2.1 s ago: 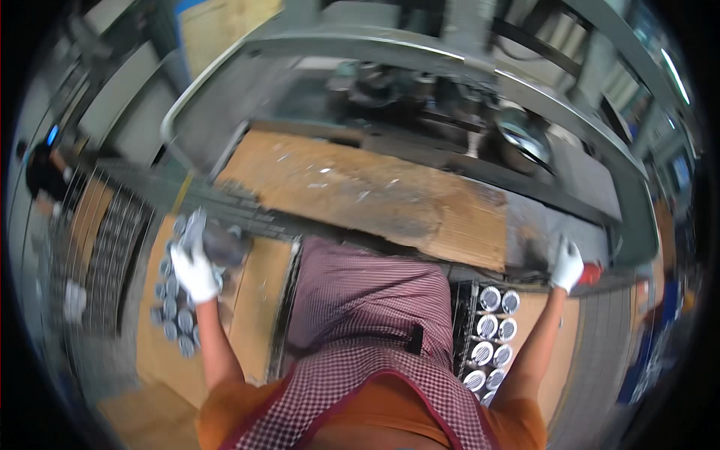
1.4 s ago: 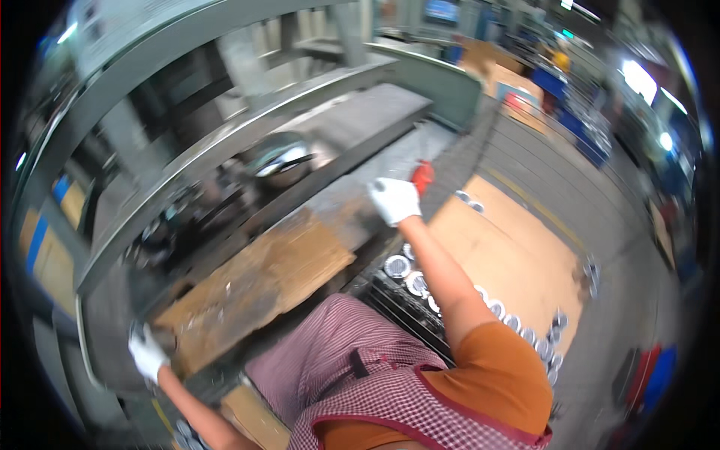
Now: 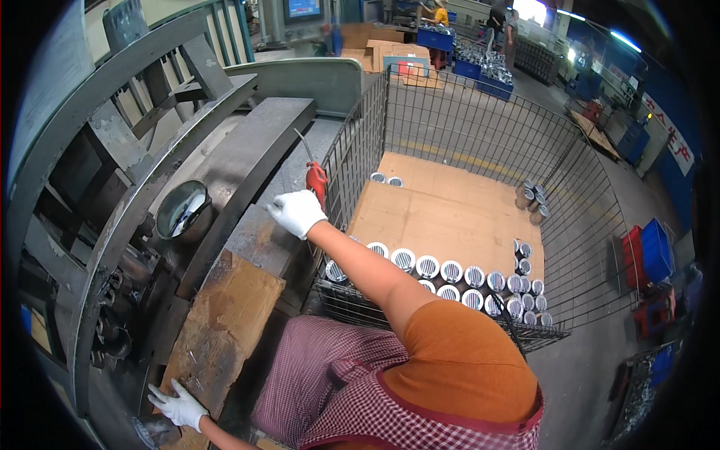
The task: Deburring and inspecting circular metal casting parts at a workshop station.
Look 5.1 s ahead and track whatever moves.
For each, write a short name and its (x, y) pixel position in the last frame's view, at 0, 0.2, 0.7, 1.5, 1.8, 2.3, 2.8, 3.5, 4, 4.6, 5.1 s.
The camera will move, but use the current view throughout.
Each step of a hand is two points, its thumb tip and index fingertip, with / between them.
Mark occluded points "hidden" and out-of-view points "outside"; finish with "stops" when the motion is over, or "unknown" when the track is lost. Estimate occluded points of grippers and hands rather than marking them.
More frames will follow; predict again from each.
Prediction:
finned metal cup casting: (134, 267) (134, 267) (134, 267) (134, 267) (134, 267) (134, 267) (134, 267) (134, 267) (134, 267) (125, 253) (175, 329)
left hand: (166, 383)/(148, 385) (181, 384)/(166, 383) (169, 381)/(152, 381) (183, 379)/(164, 382) (191, 378)/(176, 379) (190, 378)/(173, 379) (184, 378)/(163, 379) (182, 379)/(164, 380) (187, 372)/(176, 375) (181, 379)/(175, 382) (178, 379)/(171, 381)
right hand: (267, 206)/(281, 212) (267, 206)/(281, 213) (269, 205)/(285, 211) (277, 197)/(291, 194) (280, 194)/(293, 193) (280, 195)/(293, 194) (280, 195)/(293, 194) (278, 195)/(292, 195) (279, 200)/(286, 185) (128, 269)/(125, 259) (175, 339)/(171, 334)

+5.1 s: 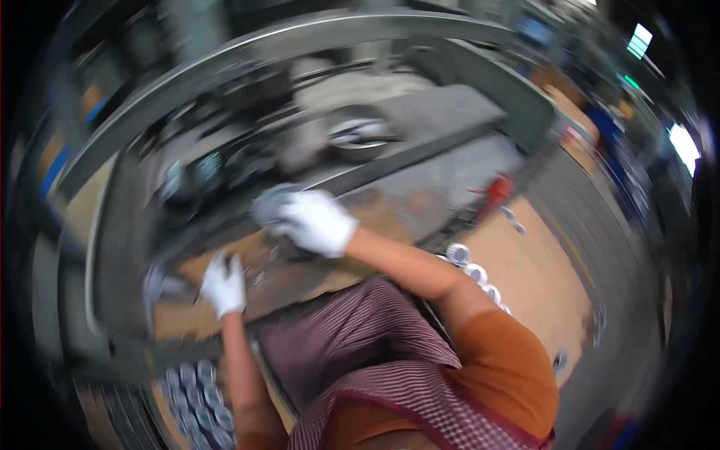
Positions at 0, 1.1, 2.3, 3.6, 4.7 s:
finned metal cup casting: (169, 286) (169, 286) (170, 195) (176, 200) (176, 200)
finned metal cup casting: (178, 189) (237, 155) (241, 158) stops
finned metal cup casting: (283, 219) (301, 239) (301, 239) (301, 239) (308, 245)
red air blow gun: (496, 191) (496, 191) (496, 191) (496, 191) (374, 259)
left hand: (234, 259)/(224, 254) (255, 160)/(244, 152) (178, 192)/(178, 187) (234, 213)/(198, 213) (330, 252)/(319, 229)
right hand: (280, 229)/(278, 222) (254, 185)/(275, 174) (457, 183)/(461, 182) (497, 175)/(517, 166) (369, 270)/(374, 256)

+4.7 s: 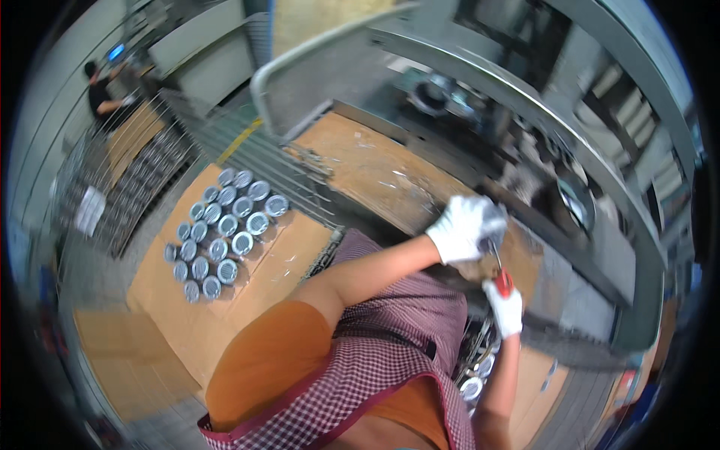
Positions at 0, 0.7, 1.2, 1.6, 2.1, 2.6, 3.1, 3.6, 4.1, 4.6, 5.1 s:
finned metal cup casting: (484, 225) (477, 229) (471, 220) (471, 203) (470, 209) (470, 209) (470, 209) (470, 209) (502, 245) (539, 363) (529, 360)
red air blow gun: (503, 282) (482, 277) (594, 314) (598, 335) stops
dark-handled brush: (578, 216) (578, 216) (578, 216) (578, 216) (578, 216) (578, 204) (529, 112) (590, 179) (576, 214) stops
left hand: (487, 245)/(500, 225) (468, 248)/(485, 219) (474, 257)/(473, 203) (476, 228)/(466, 184) (420, 174)/(414, 158) (417, 175)/(415, 163) (423, 178)/(423, 169) (434, 186)/(435, 169) (478, 284)/(478, 254) (484, 269)/(495, 238) (475, 257)/(484, 240)
right hand: (485, 285)/(494, 280) (467, 281)/(472, 279) (582, 304)/(584, 304) (596, 324)/(611, 341) (574, 222)/(594, 224) (572, 213)/(575, 211) (527, 130)/(532, 127) (591, 186)/(593, 185) (544, 264)/(555, 250) (545, 389)/(543, 369) (526, 355)/(537, 372)

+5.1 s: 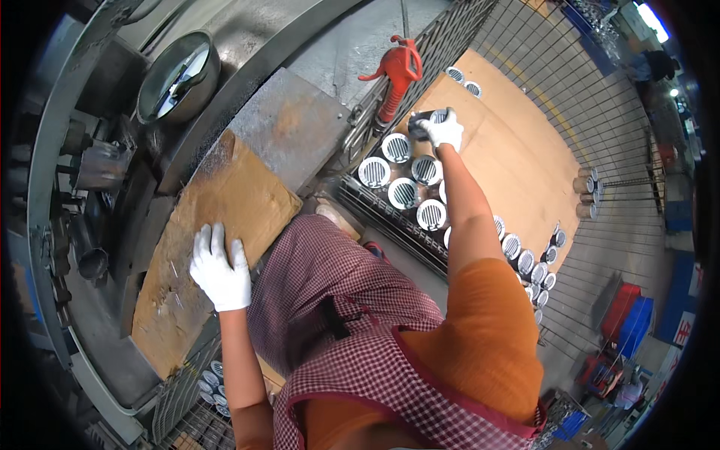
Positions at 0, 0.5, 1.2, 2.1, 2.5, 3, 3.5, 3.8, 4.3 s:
finned metal cup casting: (429, 124) (414, 121) stops
finned metal cup casting: (255, 398) (255, 398) (255, 398) (261, 391) (276, 378) (283, 356) (275, 377) (222, 427) (122, 355)
finned metal cup casting: (239, 381) (239, 381) (239, 381) (239, 381) (254, 366) (262, 346) (258, 356) (214, 398) (140, 334)
left hand: (234, 242)/(216, 226) (236, 245)/(219, 228) (232, 304)/(222, 305) (255, 366)/(246, 378) (266, 351)/(264, 354) (266, 360)/(263, 363) (263, 369)/(265, 365) (224, 420)/(224, 418) (131, 356)/(132, 350)
right hand: (421, 124)/(453, 110) (413, 122)/(424, 121) (363, 44)/(360, 40) (353, 31)/(366, 23) (350, 32)/(366, 23) (364, 27)/(380, 17) (356, 32)/(369, 28) (342, 46)/(358, 40) (330, 56)/(353, 60)

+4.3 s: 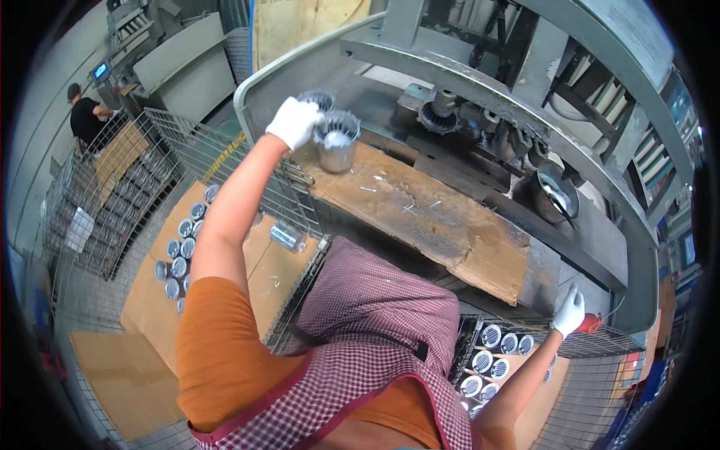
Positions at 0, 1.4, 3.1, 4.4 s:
finned metal cup casting: (336, 141) (348, 151) stops
left hand: (313, 123)/(317, 125) (397, 178)/(391, 160) (406, 193)/(399, 177) (407, 185)/(401, 167)

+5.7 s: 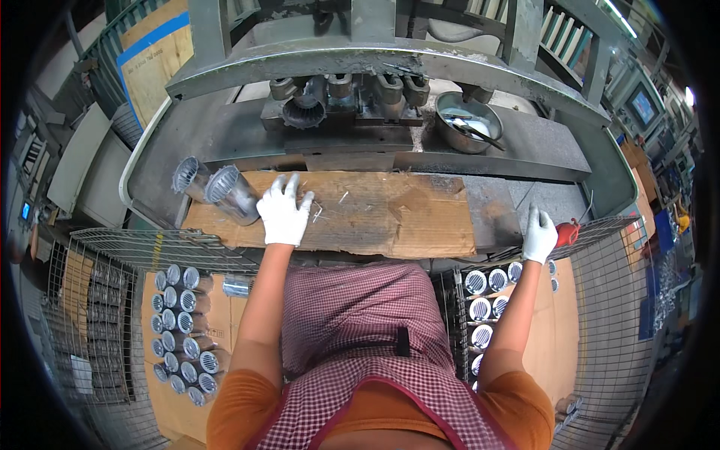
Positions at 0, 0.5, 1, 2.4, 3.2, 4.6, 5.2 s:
finned metal cup casting: (305, 105) (305, 105) (305, 105) (357, 84) (357, 95) stops
finned metal cup casting: (390, 100) (390, 100) (396, 89) (373, 192) (373, 192) (379, 178) (410, 194)
finned metal cup casting: (233, 195) (233, 195) (233, 195) (233, 195) (244, 154) (266, 110) (266, 110)
red air blow gun: (567, 234) (567, 234) (567, 234) (567, 234) (567, 234) (536, 240) (455, 236)
left hand: (308, 193)/(296, 182) (315, 197)/(304, 190) (317, 201)/(308, 196) (344, 97)/(332, 87) (217, 150)/(227, 143) (398, 186)/(369, 145) (415, 219)/(421, 196)
right hand: (535, 206)/(534, 216) (535, 203)/(539, 204) (384, 87)/(396, 83) (357, 121)/(376, 114) (520, 182)/(527, 183) (506, 238)/(507, 235) (433, 242)/(443, 235)

